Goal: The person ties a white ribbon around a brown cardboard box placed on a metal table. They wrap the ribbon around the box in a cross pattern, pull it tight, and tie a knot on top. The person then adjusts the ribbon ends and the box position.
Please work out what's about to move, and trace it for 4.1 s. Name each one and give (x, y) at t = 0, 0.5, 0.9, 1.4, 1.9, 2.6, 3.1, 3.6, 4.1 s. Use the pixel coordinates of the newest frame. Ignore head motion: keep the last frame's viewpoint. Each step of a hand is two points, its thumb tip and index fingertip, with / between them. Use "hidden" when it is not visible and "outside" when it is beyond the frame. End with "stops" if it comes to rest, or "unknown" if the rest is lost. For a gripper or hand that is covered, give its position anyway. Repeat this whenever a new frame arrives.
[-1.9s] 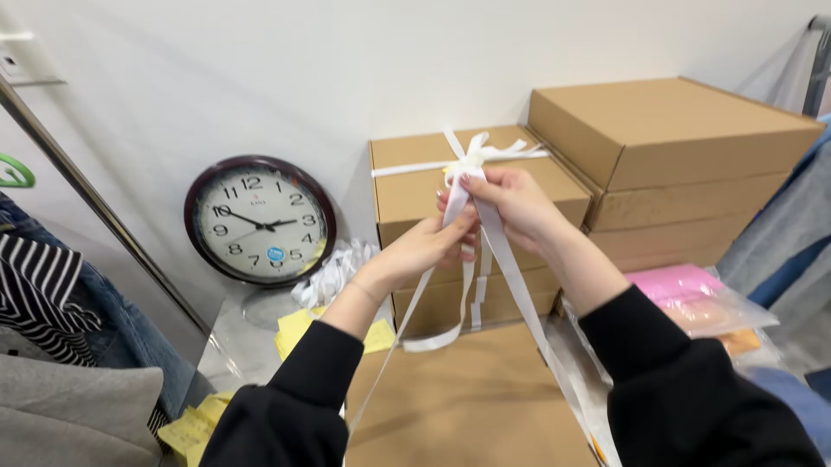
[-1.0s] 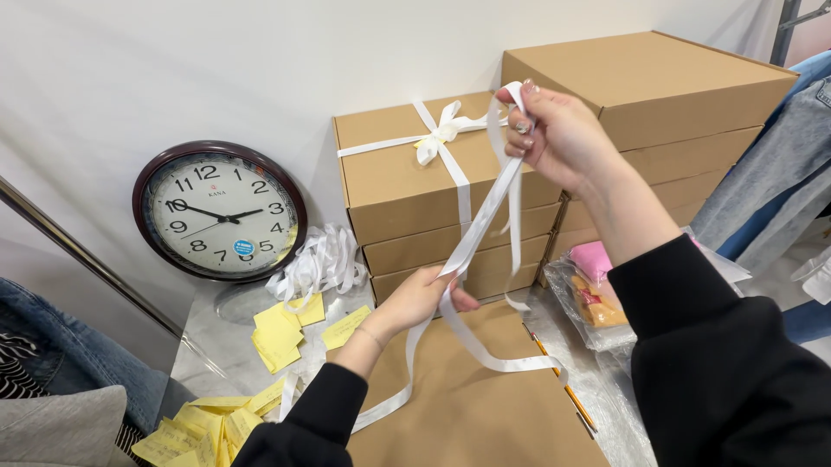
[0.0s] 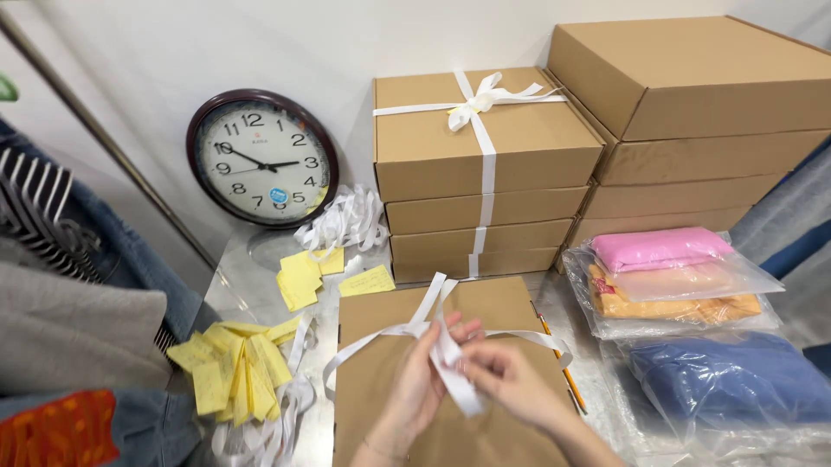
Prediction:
long white ribbon: (441, 340) outside outside outside hidden hidden hidden outside outside
left hand: (438, 322)/(462, 315) outside outside outside unknown
right hand: (458, 367)/(450, 371) outside outside outside unknown

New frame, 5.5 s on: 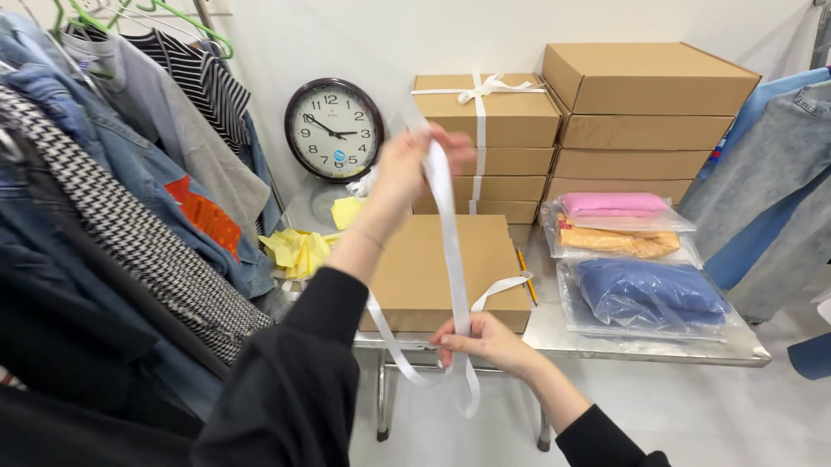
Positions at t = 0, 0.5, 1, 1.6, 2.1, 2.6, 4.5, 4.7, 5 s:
long white ribbon: (457, 279) (439, 223) (413, 139) (398, 144) (409, 191) (373, 159) (468, 239) (459, 250) (450, 250)
left hand: (427, 133)/(447, 141) (231, 47)/(245, 36) outside (171, 5)/(180, 1) unknown
right hand: (441, 343)/(434, 342) (493, 277)/(493, 281) (467, 192)/(466, 194) (501, 210)/(499, 211) (499, 212)/(502, 207) (430, 179)/(430, 175) unknown

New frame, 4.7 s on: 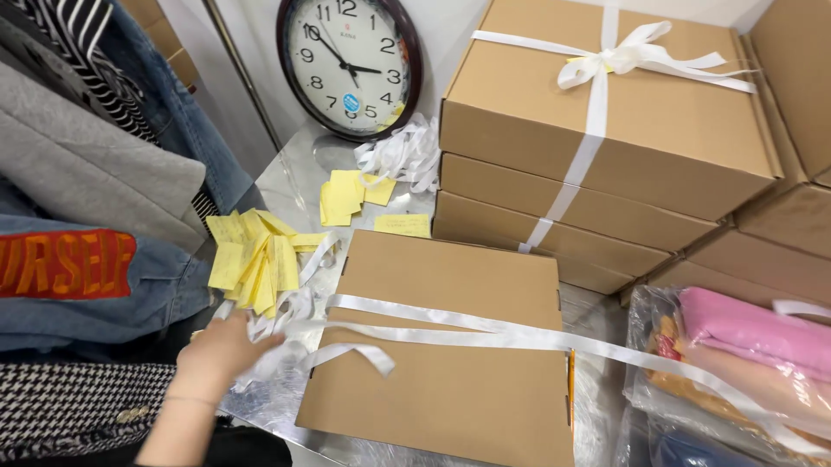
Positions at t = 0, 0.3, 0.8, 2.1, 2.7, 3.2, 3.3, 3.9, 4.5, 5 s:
long white ribbon: (480, 331) (465, 331) (452, 321) (438, 338) (435, 334) (438, 335) (429, 326) (457, 330) (445, 382) (444, 347)
left hand: (295, 335)/(263, 324) (422, 339)/(412, 324) (441, 330)/(427, 319) (303, 314)/(333, 322) (288, 314)/(306, 322) (290, 327)/(281, 347) (297, 294)/(297, 312) (380, 393)/(372, 401) (392, 365)/(412, 366) (399, 357)/(399, 357)

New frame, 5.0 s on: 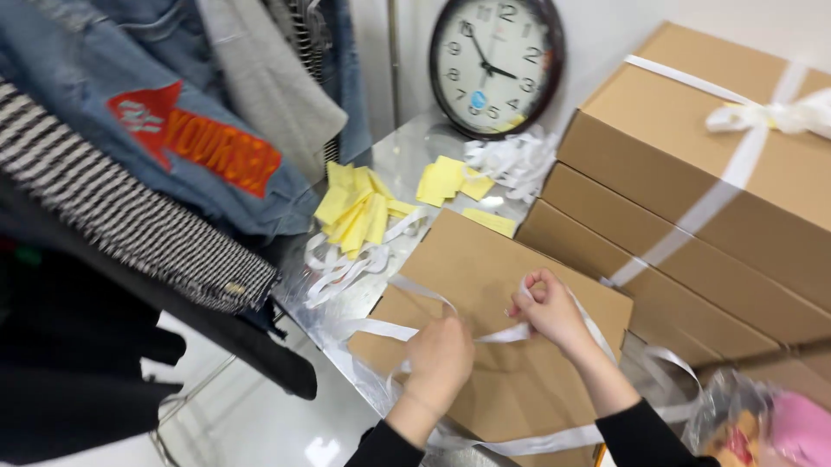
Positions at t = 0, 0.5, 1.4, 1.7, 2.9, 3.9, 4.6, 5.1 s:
long white ribbon: (500, 335) (497, 332) (485, 342) (483, 325) (494, 326) (489, 372) (485, 377) (471, 369)
left hand: (457, 325)/(457, 326) (536, 360)/(531, 346) (530, 315)/(510, 317) (546, 238)/(543, 236) unknown
right hand: (520, 301)/(527, 293) (515, 291)/(498, 335) (499, 358)/(496, 366) (513, 352)/(511, 361) (543, 248)/(538, 247) (568, 314)/(568, 321) (541, 291)/(542, 297) (547, 293)/(545, 294)

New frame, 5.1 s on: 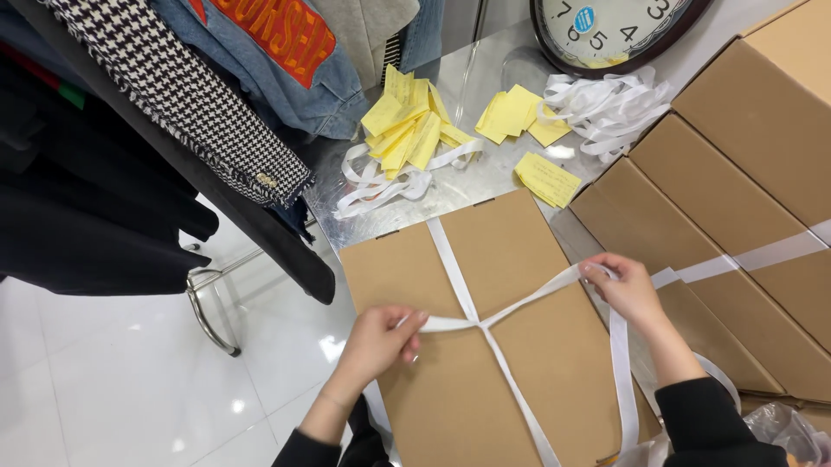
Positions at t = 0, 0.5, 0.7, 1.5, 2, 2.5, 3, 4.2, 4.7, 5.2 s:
long white ribbon: (480, 324) (491, 320) (490, 322) (483, 325) (485, 328) (484, 331) (486, 331) (492, 303) (488, 323) (487, 327)
left hand: (425, 321)/(423, 337) (368, 360)/(362, 383) (367, 355)/(364, 374) (347, 362)/(362, 360) (352, 355)/(369, 362) (354, 355)/(372, 362) (353, 356)/(371, 364) (426, 287)/(448, 274) (357, 350)/(380, 331) (365, 381)/(370, 386)
right hand: (588, 270)/(585, 270) (617, 280)/(617, 284) (600, 282)/(599, 288) (624, 290)/(615, 275) (635, 294)/(628, 272) (563, 342)/(547, 335) (563, 320)/(540, 314) (549, 403)/(552, 406) (565, 336)/(567, 344) (556, 289)/(575, 296)

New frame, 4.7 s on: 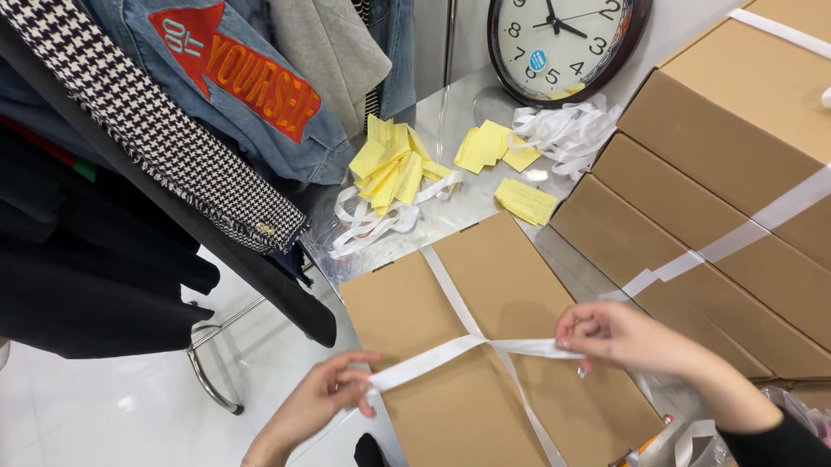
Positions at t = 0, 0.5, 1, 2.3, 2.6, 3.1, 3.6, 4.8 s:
long white ribbon: (484, 340) (485, 345) (478, 353) (491, 343) (486, 347) (492, 348) (504, 330) (455, 318)
flat brown cardboard box: (491, 350) (491, 350) (491, 350) (490, 347) (487, 353) (487, 337) (510, 338) (451, 379)
left hand: (362, 382)/(382, 361) (372, 414)/(378, 419) (364, 439)/(369, 446) (372, 398)/(377, 403) (375, 402)/(379, 399) (346, 372)/(369, 359) (347, 324)/(368, 311) (326, 281)/(326, 281)
right hand: (558, 344)/(561, 351) (546, 301)/(565, 306) (589, 323)/(596, 328) (570, 314)/(561, 300) (572, 311)/(565, 306) (612, 287)/(601, 275) (638, 317)/(635, 316) (418, 350)/(433, 307)

